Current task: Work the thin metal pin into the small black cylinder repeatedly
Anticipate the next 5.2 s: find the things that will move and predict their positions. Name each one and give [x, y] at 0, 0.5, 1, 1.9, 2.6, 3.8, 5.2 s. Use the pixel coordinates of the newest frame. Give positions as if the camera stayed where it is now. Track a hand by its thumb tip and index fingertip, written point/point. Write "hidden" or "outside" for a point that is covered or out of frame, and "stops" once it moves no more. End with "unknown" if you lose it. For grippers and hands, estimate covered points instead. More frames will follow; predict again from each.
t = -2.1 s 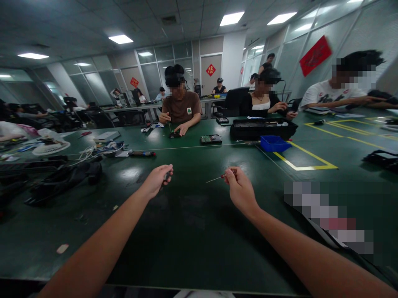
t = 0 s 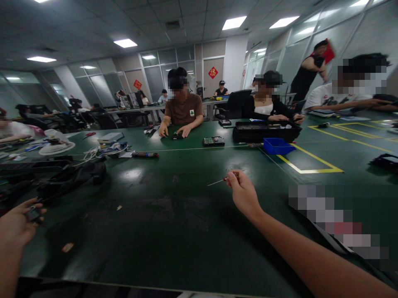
small black cylinder: [32, 214] [33, 213] [75, 197] [197, 186] [199, 187] [201, 187] [198, 184]
left hand: [40, 210]/[36, 203] [39, 212]/[38, 202] [79, 197]/[82, 188] [201, 191]/[204, 183] [203, 192]/[206, 181] [204, 192]/[209, 178] [202, 189]/[204, 179]
right hand: [230, 172]/[226, 177] [230, 173]/[226, 177] [226, 174]/[223, 179] [224, 176]/[221, 177] [222, 178]/[219, 181] [225, 175]/[222, 178] [224, 175]/[222, 178]

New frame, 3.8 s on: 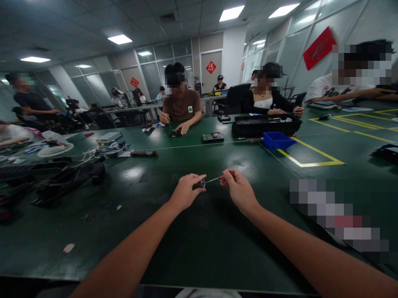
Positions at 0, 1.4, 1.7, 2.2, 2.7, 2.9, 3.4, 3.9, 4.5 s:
small black cylinder: [200, 184] [197, 181] [198, 181] [199, 184] [200, 183] [196, 178] [194, 180] [198, 181] [110, 185]
left hand: [203, 189]/[207, 175] [201, 186]/[203, 176] [202, 186]/[205, 175] [204, 188]/[206, 176] [204, 188]/[206, 175] [201, 182]/[201, 170] [201, 180]/[202, 182] [203, 182]/[205, 185] [113, 179]/[115, 177]
right hand: [223, 171]/[221, 174] [223, 171]/[221, 174] [222, 171]/[220, 174] [229, 168]/[226, 171] stops

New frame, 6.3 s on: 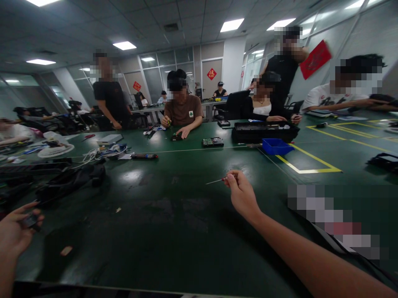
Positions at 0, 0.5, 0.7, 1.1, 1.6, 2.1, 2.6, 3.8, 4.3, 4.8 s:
small black cylinder: [29, 221] [28, 222] [27, 221] [51, 213] [153, 188] [198, 187] stops
left hand: [38, 212]/[35, 209] [37, 213]/[37, 208] [33, 216]/[35, 207] [57, 209]/[57, 203] [155, 185]/[160, 182] [201, 192]/[204, 185] stops
right hand: [229, 174]/[226, 177] [229, 174]/[226, 177] [228, 174]/[225, 177] [226, 175]/[223, 177] [219, 181]/[216, 180] [222, 177]/[220, 179] [221, 178]/[219, 179] [226, 172]/[224, 178] [225, 174]/[222, 179] [223, 175]/[221, 180]

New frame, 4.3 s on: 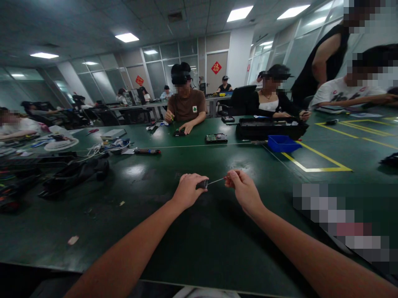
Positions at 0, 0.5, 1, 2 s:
left hand: [206, 190]/[209, 179] [206, 188]/[208, 178] [208, 190]/[208, 180] [208, 187]/[208, 188]

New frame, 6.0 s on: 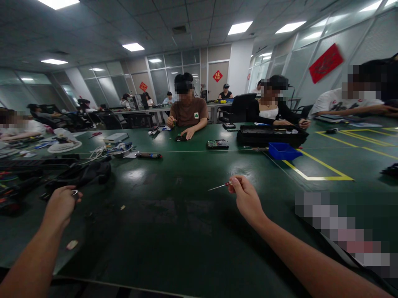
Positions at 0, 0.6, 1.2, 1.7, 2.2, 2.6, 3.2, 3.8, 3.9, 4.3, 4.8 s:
small black cylinder: [75, 195] [177, 177] [201, 189] [202, 189] [203, 192] [205, 189] [205, 190] [203, 190] [202, 188] [204, 191] [205, 191]
left hand: [84, 190]/[81, 185] [177, 175]/[182, 170] [204, 194]/[207, 187] [205, 195]/[208, 186] [207, 197]/[210, 187] stops

